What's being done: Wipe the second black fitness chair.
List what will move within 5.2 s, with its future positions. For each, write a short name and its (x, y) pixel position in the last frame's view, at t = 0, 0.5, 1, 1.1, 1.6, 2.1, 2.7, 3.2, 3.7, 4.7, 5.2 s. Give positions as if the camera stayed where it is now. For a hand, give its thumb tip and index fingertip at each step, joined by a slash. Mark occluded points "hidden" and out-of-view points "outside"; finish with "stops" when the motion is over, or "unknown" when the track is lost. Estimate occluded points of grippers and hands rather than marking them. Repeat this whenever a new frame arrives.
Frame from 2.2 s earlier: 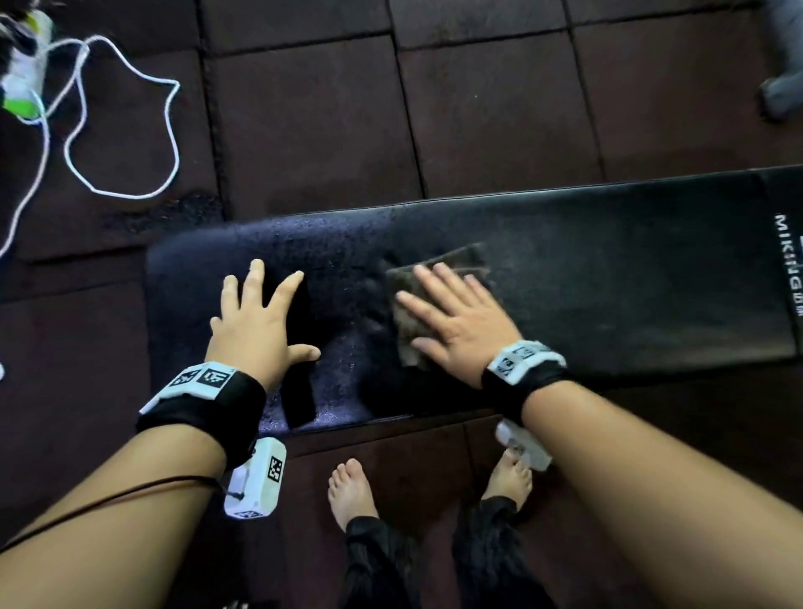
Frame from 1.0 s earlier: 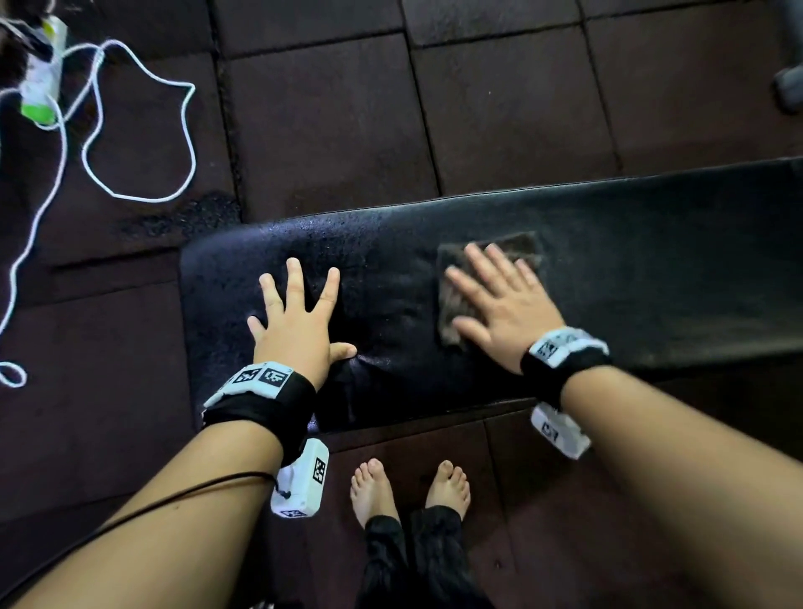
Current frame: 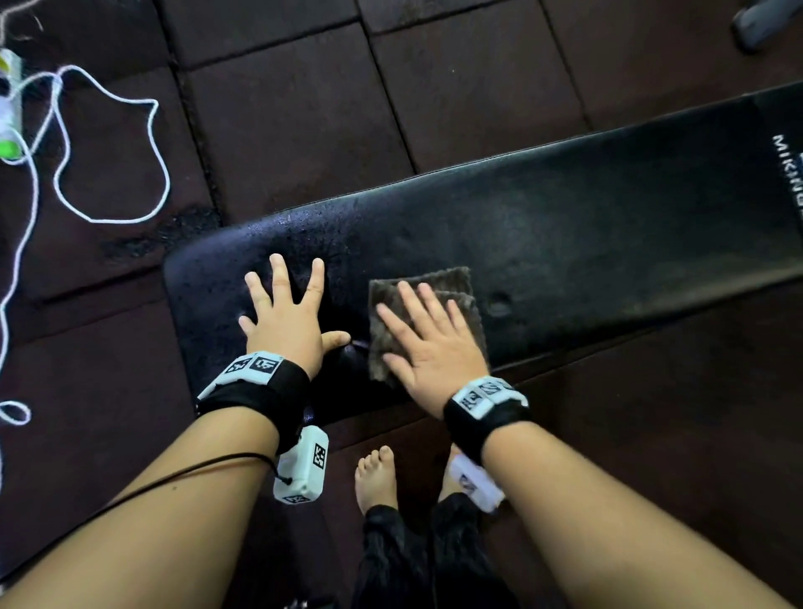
dark brown folded cloth: (427, 324) (420, 355) (433, 344) (423, 350) (431, 330) (459, 233) (450, 195) (503, 204) (478, 267) (334, 327) (320, 342)
left hand: (349, 332)/(317, 262) (348, 332)/(318, 261) (347, 332)/(318, 261) (347, 332)/(318, 261) (348, 333)/(318, 262) (348, 332)/(318, 262) (348, 331)/(316, 261) (349, 331)/(315, 260) (347, 331)/(316, 260) (257, 374)/(206, 293) (257, 375)/(209, 292)
right hand: (398, 358)/(396, 306) (382, 398)/(380, 341) (391, 383)/(396, 325) (389, 392)/(385, 335) (395, 364)/(399, 308) (414, 253)/(437, 202) (399, 216)/(416, 164) (452, 221)/(477, 169) (443, 279)/(449, 234) (317, 364)/(301, 312) (295, 385)/(279, 329)

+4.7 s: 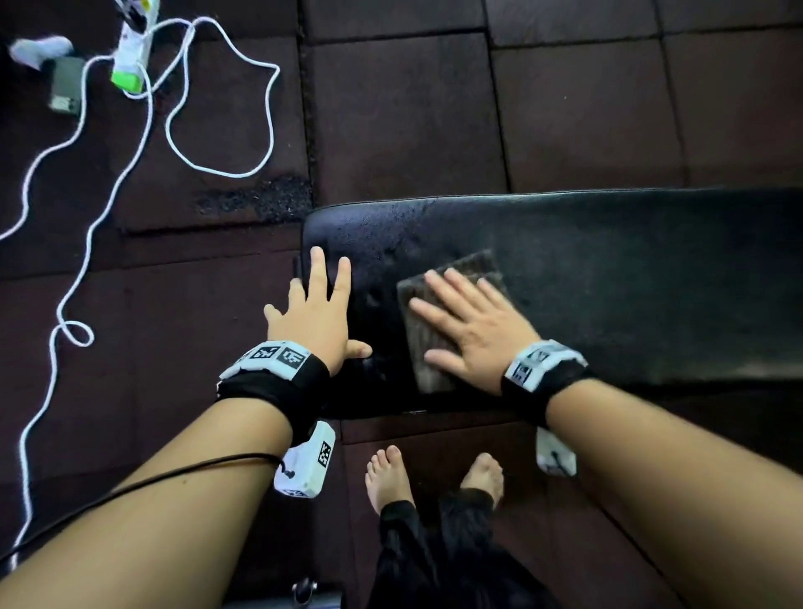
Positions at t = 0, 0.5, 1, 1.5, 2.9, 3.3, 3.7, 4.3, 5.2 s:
dark brown folded cloth: (455, 320) (440, 332) (434, 304) (441, 371) (410, 251) (369, 300) (356, 274) (355, 296) (345, 299)
left hand: (368, 349)/(341, 260) (367, 350)/(343, 260) (370, 350)/(343, 260) (365, 353)/(338, 280) (341, 374)/(300, 279) (339, 378)/(298, 296) (334, 390)/(297, 318) (331, 418)/(300, 336) (328, 420)/(305, 358)
right hand: (434, 352)/(423, 299) (409, 368)/(401, 310) (391, 333)/(394, 278) (398, 394)/(409, 340) (375, 288)/(382, 233) (341, 339)/(331, 283) (315, 315)/(321, 254) (321, 339)/(314, 281) (300, 341)/(308, 274)

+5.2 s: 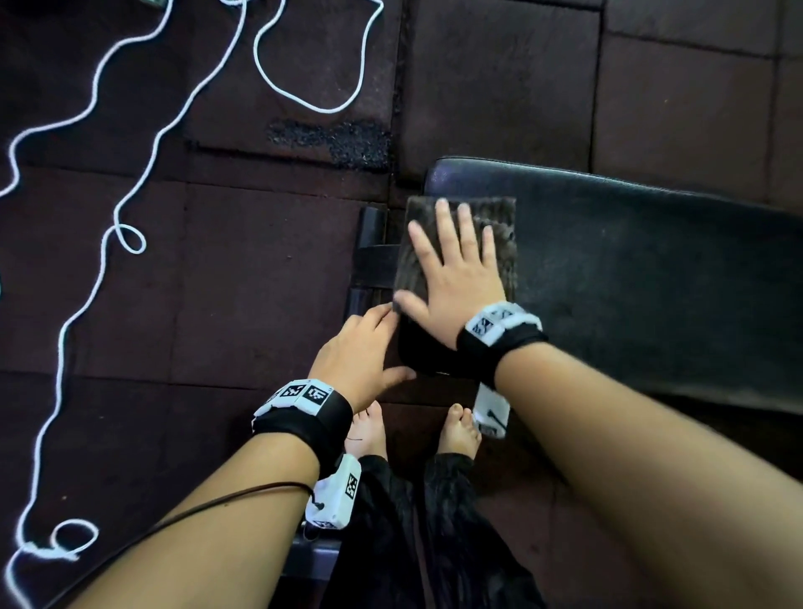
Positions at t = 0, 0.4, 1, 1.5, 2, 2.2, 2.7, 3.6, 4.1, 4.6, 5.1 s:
dark brown folded cloth: (457, 255) (481, 217) (473, 256) (469, 259) (478, 254) (457, 313) (461, 247) (553, 285) (472, 214) (551, 305) (560, 308)
right hand: (403, 288)/(423, 222) (428, 247)/(452, 187) (415, 270)/(441, 218) (414, 285)/(432, 227) (422, 279)/(442, 223) (419, 350)/(416, 292) (407, 289)/(416, 231) (500, 293)/(531, 244) (420, 242)/(428, 185) (502, 317)/(516, 269) (508, 322)/(533, 270)

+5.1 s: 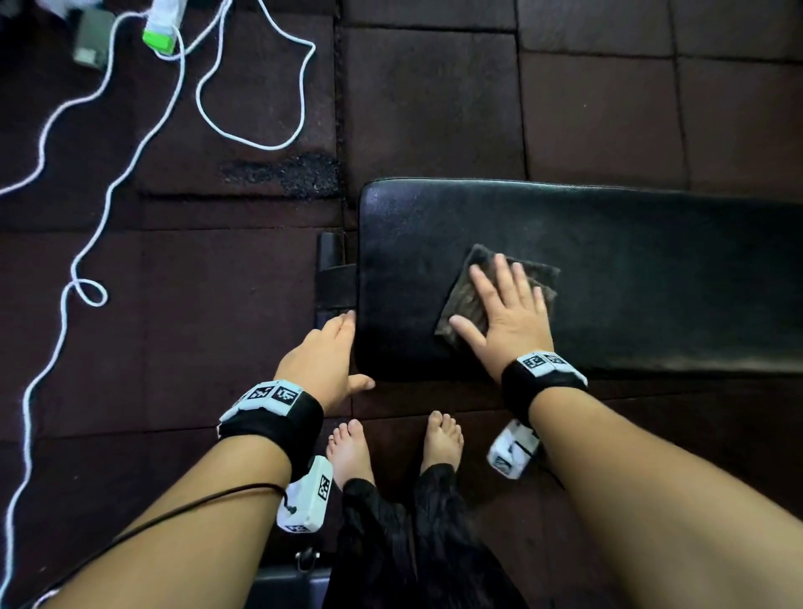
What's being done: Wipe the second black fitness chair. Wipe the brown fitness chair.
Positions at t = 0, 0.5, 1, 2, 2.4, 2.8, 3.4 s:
dark brown folded cloth: (497, 304) (472, 314) hidden hidden hidden hidden hidden
right hand: (452, 323)/(469, 272) (486, 345)/(471, 324) unknown

